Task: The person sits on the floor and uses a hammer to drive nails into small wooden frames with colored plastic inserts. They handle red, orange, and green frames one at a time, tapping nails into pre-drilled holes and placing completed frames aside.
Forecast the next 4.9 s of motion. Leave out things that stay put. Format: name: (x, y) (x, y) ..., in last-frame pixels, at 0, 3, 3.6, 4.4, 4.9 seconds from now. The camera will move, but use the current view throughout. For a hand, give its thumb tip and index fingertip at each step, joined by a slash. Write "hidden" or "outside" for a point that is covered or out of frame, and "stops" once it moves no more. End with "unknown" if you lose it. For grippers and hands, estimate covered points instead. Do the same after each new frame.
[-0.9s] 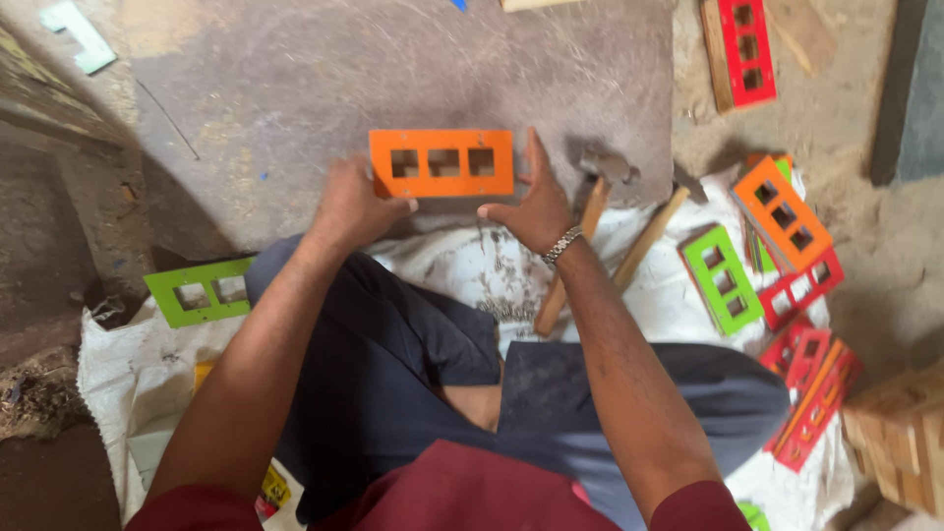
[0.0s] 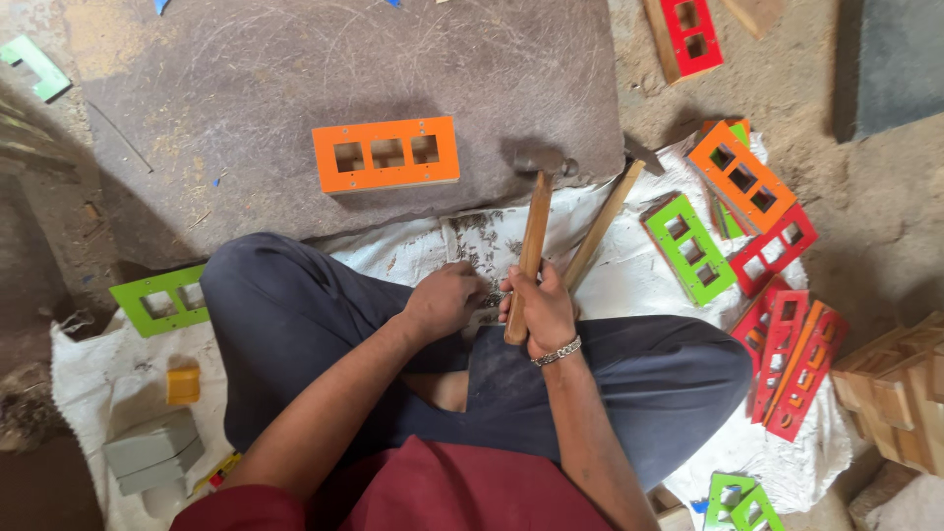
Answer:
ball-peen hammer with wooden handle: (534, 236) (536, 231) (500, 216) (497, 212) (601, 182)
right hand: (513, 268)/(515, 263) (510, 286)/(540, 243) (494, 270)/(514, 219) (496, 264)/(511, 211) (536, 252)/(580, 221)

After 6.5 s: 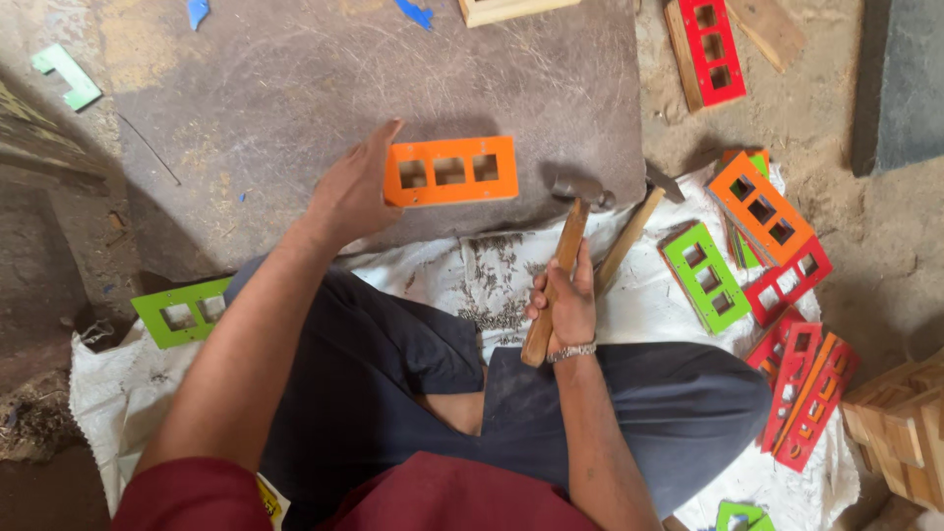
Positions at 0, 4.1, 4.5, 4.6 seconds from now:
ball-peen hammer with wooden handle: (566, 254) (521, 230) (560, 276) (557, 261)
right hand: (553, 263)/(580, 235) (495, 283)/(510, 256) (556, 277)/(535, 273) (548, 272)/(539, 266)

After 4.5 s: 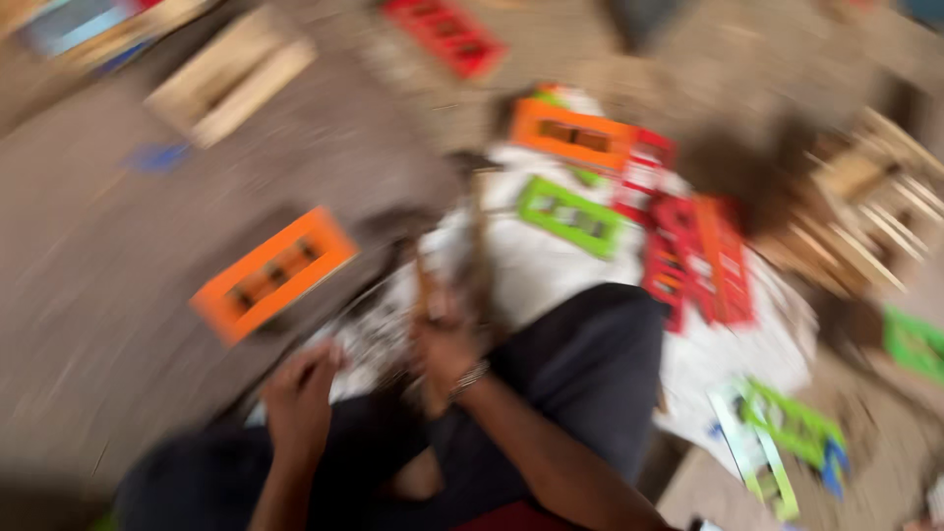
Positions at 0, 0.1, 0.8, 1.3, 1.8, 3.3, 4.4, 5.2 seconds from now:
ball-peen hammer with wooden handle: (426, 302) (413, 293) (374, 322) (367, 328) (249, 348) (194, 346) (209, 336) (189, 341)
left hand: (329, 352)/(333, 349) (254, 349)/(257, 344) (148, 319)/(149, 309) (150, 321)/(153, 307) (149, 319)/(152, 309) (153, 318)/(51, 292) (161, 321)/(46, 293) (133, 330)/(34, 298)
right hand: (421, 307)/(404, 313) (409, 308)/(402, 306) (366, 349)/(375, 314) (356, 374)/(381, 311) (273, 405)/(264, 341) (232, 393)/(200, 337) (243, 390)/(220, 337) (218, 387)/(199, 333)

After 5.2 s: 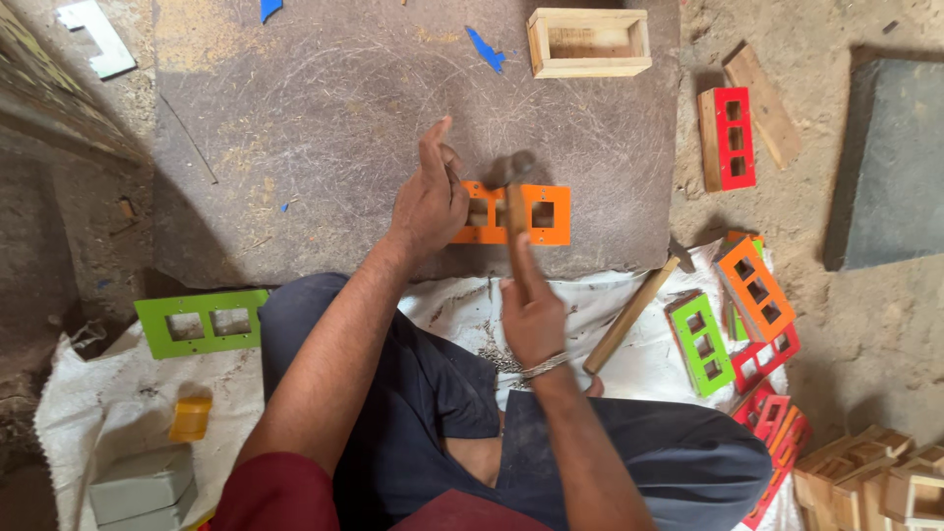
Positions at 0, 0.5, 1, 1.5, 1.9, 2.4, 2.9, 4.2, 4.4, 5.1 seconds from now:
wooden frame with orange three-hole plate: (504, 214) (504, 214) (503, 198) (486, 216) (493, 205) (483, 219) (484, 192) (475, 204) stops
ball-peen hammer with wooden handle: (518, 232) (513, 232) (581, 325) (582, 319) (584, 313) (579, 279) (580, 329) (578, 326) (578, 322) (578, 307)
left hand: (452, 185)/(441, 118) (449, 184)/(440, 121) (486, 226)/(495, 153) (488, 257)/(518, 193) (516, 240)/(521, 187) (517, 243)/(510, 203) (521, 231)/(511, 166) (509, 272)/(513, 274) (510, 193)/(518, 187) (527, 186)/(532, 181)
right hand: (506, 278)/(530, 232) (501, 290)/(526, 246) (553, 347)/(595, 311) (556, 335)/(596, 299) (556, 335)/(596, 299) (563, 335)/(587, 297) (558, 351)/(592, 314) (562, 339)/(591, 304) (562, 335)/(590, 300) (554, 334)/(589, 297)

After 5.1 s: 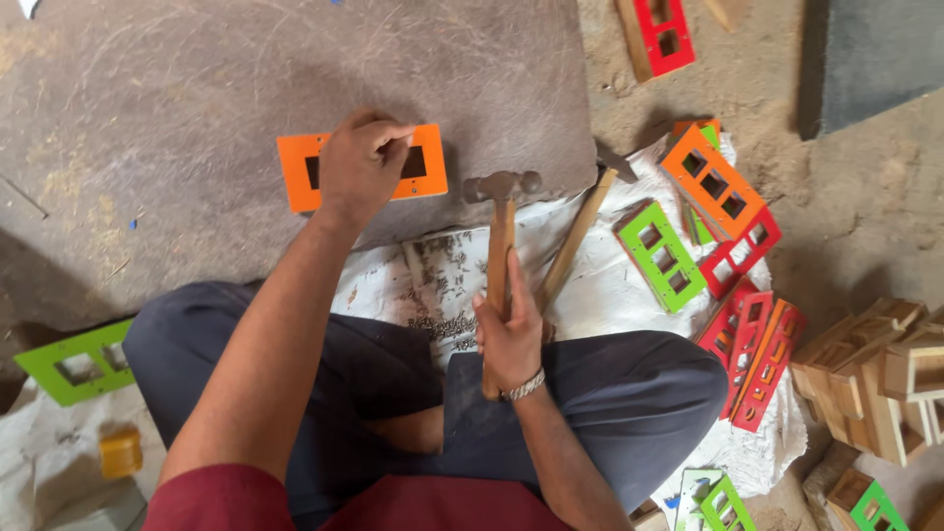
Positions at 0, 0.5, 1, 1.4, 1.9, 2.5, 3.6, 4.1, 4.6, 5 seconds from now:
ball-peen hammer with wooden handle: (499, 265) (462, 212) (457, 185) (464, 183) (464, 201) (462, 210) (448, 197) (463, 155) (488, 159) (444, 187)
left hand: (406, 140)/(411, 133) (395, 141)/(382, 108) (396, 143)/(366, 103) (399, 144)/(364, 100) (406, 153)/(401, 122) (396, 144)/(403, 135) (394, 146)/(359, 93) (370, 141)/(344, 83) (369, 138)/(343, 91) (372, 140)/(346, 93)
right hand: (475, 300)/(511, 251) (454, 270)/(474, 216) (451, 246)/(467, 193) (457, 245)/(475, 193) (451, 252)/(475, 200) (448, 262)/(474, 209) (445, 252)/(457, 196) (454, 240)/(477, 198) (467, 236)/(493, 196) (441, 245)/(457, 192)

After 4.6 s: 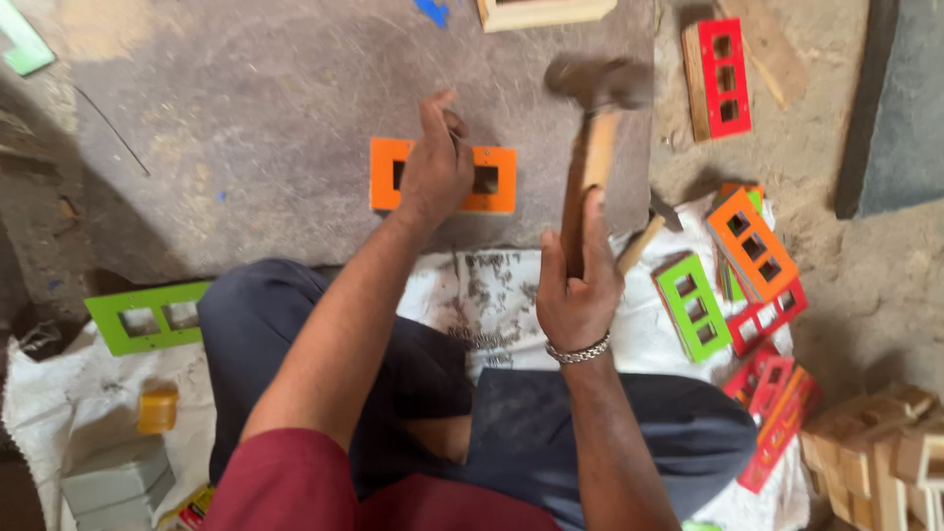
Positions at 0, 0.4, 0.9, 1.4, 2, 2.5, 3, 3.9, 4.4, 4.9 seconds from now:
ball-peen hammer with wooden handle: (587, 177) (527, 197) (544, 234) (551, 288) (557, 294) (556, 289) (555, 287) (464, 194) (464, 185) (466, 185)
left hand: (457, 141)/(446, 95) (459, 143)/(448, 97) (460, 143)/(450, 98) (491, 332)/(490, 315) (495, 332)/(494, 330) (410, 182)/(419, 176) (404, 138)/(416, 134) (407, 142)/(385, 87) (405, 140)/(375, 83) (409, 139)/(367, 71)
right hand: (549, 245)/(590, 211) (513, 250)/(539, 203) (520, 270)/(557, 228) (541, 298)/(568, 261) (545, 302)/(573, 266) (542, 299)/(573, 265) (551, 297)/(558, 269) (459, 247)/(481, 191) (455, 238)/(475, 183) (456, 240)/(478, 186)

